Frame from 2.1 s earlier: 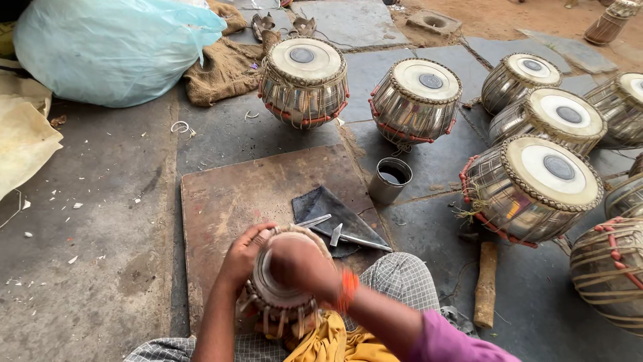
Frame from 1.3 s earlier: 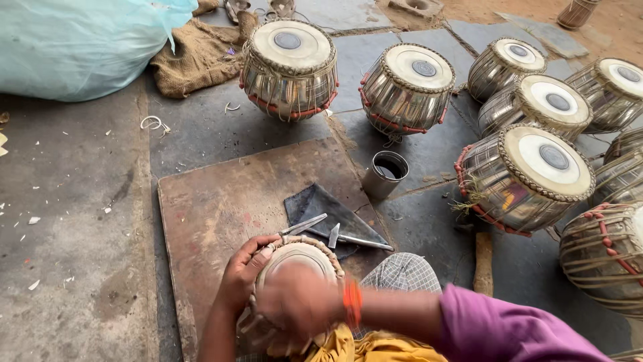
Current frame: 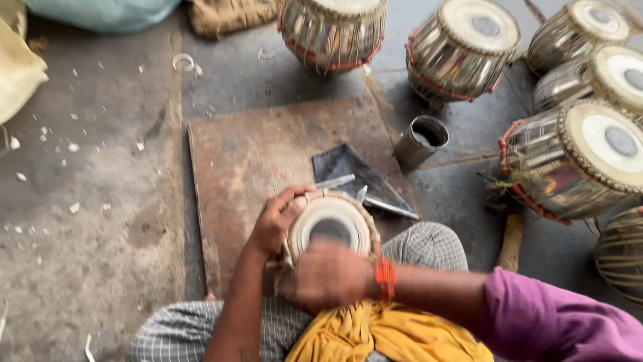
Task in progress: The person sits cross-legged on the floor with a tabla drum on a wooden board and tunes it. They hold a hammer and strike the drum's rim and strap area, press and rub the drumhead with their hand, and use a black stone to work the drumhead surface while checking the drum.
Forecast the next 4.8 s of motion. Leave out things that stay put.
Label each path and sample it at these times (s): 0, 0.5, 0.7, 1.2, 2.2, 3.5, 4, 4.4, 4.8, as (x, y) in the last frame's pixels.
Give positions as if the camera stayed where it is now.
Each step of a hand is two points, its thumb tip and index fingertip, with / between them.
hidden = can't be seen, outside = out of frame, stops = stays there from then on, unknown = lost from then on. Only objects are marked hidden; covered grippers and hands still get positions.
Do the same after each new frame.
left hand: (303, 203)/(314, 194) (301, 202)/(311, 193) (299, 201)/(310, 192) (297, 200)/(299, 195) (295, 210)/(302, 191) (286, 202)/(289, 200) (289, 206)/(301, 194) (327, 302)/(321, 280) (314, 323)/(318, 323)
right hand: (299, 279)/(299, 267) (312, 246)/(315, 233) (317, 223)/(322, 211) (310, 275)/(309, 259) (301, 237)/(299, 220) (304, 215)/(301, 196) (304, 263)/(308, 255) (350, 272)/(343, 261) (334, 290)/(322, 250)

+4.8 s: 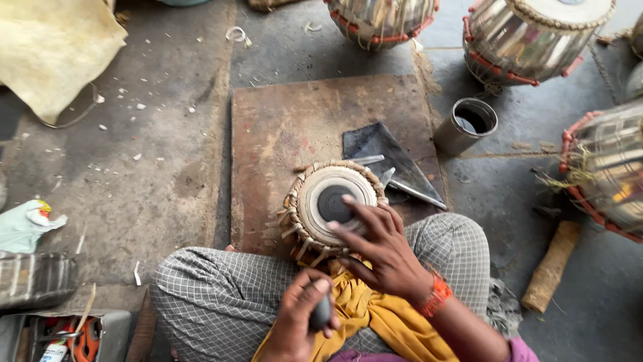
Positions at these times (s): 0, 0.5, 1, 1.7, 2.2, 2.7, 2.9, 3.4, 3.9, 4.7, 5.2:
small tabla drum with leather straps: (334, 211) (334, 211) (334, 211) (334, 211) (334, 211) (334, 211) (334, 211) (335, 211) (333, 211) (329, 205) (315, 197)
smooth black stone: (320, 311) (295, 189) (304, 168) (305, 166) (308, 163) (308, 154) (309, 154) hidden hidden hidden hidden
left hand: (321, 286)/(327, 288) (290, 160)/(297, 154) (299, 140)/(304, 135) (304, 142)/(308, 132) (310, 147)/(314, 134) (312, 147)/(317, 136) (314, 151)/(317, 138) (351, 187)/(350, 183) (354, 162)/(356, 157) (335, 152)/(355, 146) (349, 156)/(348, 156)
right hand: (342, 257)/(334, 217) (342, 255)/(335, 215) (333, 255)/(326, 213) (331, 263)/(332, 208) (341, 251)/(340, 197) (347, 236)/(346, 188) (347, 236)/(349, 189) (346, 258)/(378, 191) (338, 258)/(373, 186) (336, 243)/(374, 173) (331, 244)/(355, 182)

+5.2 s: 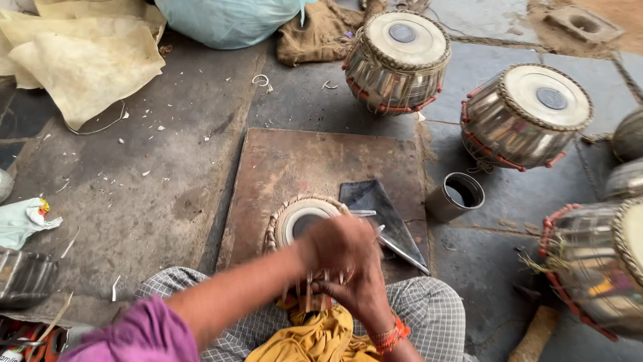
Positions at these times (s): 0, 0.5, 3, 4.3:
small tabla drum with leather straps: (308, 242) (318, 264) (326, 261) (326, 261)
left hand: (346, 209)/(345, 209) (357, 228)/(354, 229) (348, 217)/(347, 222) (348, 218)/(349, 219)
right hand: (315, 291)/(347, 234) (322, 308)/(368, 248) (376, 255)/(379, 221) outside

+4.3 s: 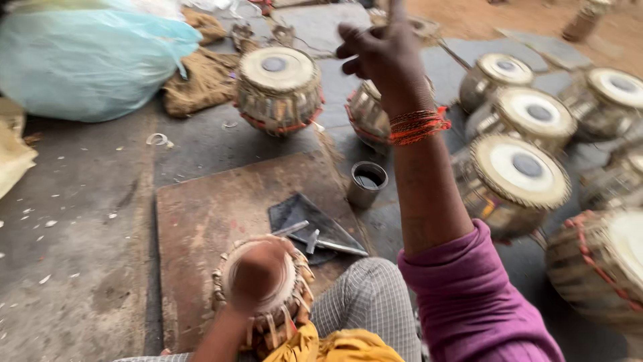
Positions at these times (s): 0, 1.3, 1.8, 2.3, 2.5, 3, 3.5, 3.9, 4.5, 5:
left hand: (272, 241)/(275, 242) (281, 249)/(281, 246) (285, 250)/(278, 250) (298, 268)/(290, 259) (288, 255)/(281, 248) (282, 252)/(283, 246) (280, 247)/(280, 243) (293, 257)/(290, 257) (286, 245)/(285, 244) (295, 259)/(297, 258)
right hand: (330, 30)/outside (295, 310)/(290, 239) (299, 314)/(295, 241) (296, 316)/(292, 246) (298, 315)/(293, 243) (297, 312)/(296, 246) (298, 312)/(296, 243) (298, 313)/(297, 243) (300, 300)/(300, 240) (298, 310)/(298, 243)

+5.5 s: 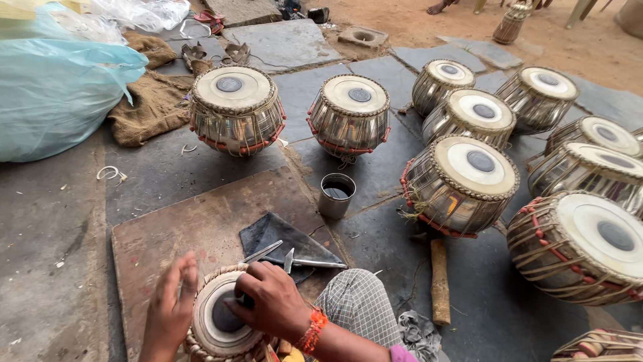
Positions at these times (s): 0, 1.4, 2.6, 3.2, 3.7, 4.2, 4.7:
small tabla drum with leather straps: (232, 318) (245, 313) (239, 324) (236, 317) (239, 312) (231, 312) (227, 313)
left hand: (197, 271)/(205, 259) (202, 289)/(209, 281) (202, 286)/(207, 279) (193, 300)/(182, 300) (198, 296)/(203, 278) (193, 298)/(192, 275) (190, 309)/(183, 285)
right hand: (230, 313)/(243, 299) (231, 337)/(218, 322) (219, 333)/(222, 316) (210, 308)/(218, 295) (227, 324)/(220, 313) (221, 306)/(216, 292) (219, 320)/(214, 311)

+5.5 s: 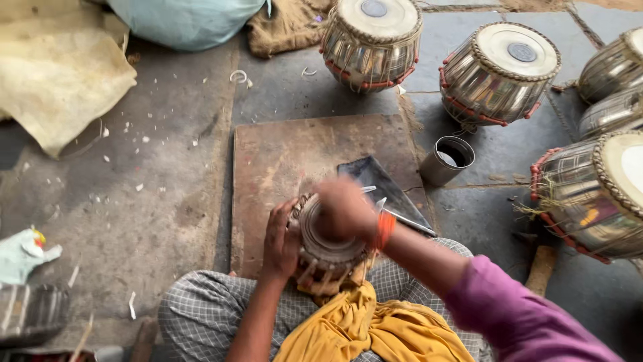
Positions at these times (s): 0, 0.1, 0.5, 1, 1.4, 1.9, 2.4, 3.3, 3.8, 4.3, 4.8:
left hand: (301, 226)/(295, 202) (303, 226)/(297, 202) (294, 220)/(291, 205) (298, 230)/(287, 219) (299, 259)/(276, 233) (309, 272)/(275, 233) (313, 287)/(271, 231) (336, 279)/(296, 213) (335, 279)/(287, 218) (337, 282)/(282, 216) (334, 283)/(289, 230)
right hand: (316, 247)/(308, 224) (311, 254)/(299, 232) (309, 221)/(302, 204) (307, 245)/(304, 237) (315, 233)/(306, 221) (311, 231)/(312, 223) (300, 239)/(294, 224) (296, 265)/(294, 251) (314, 233)/(299, 216) (301, 236)/(299, 227) (309, 230)/(298, 210)

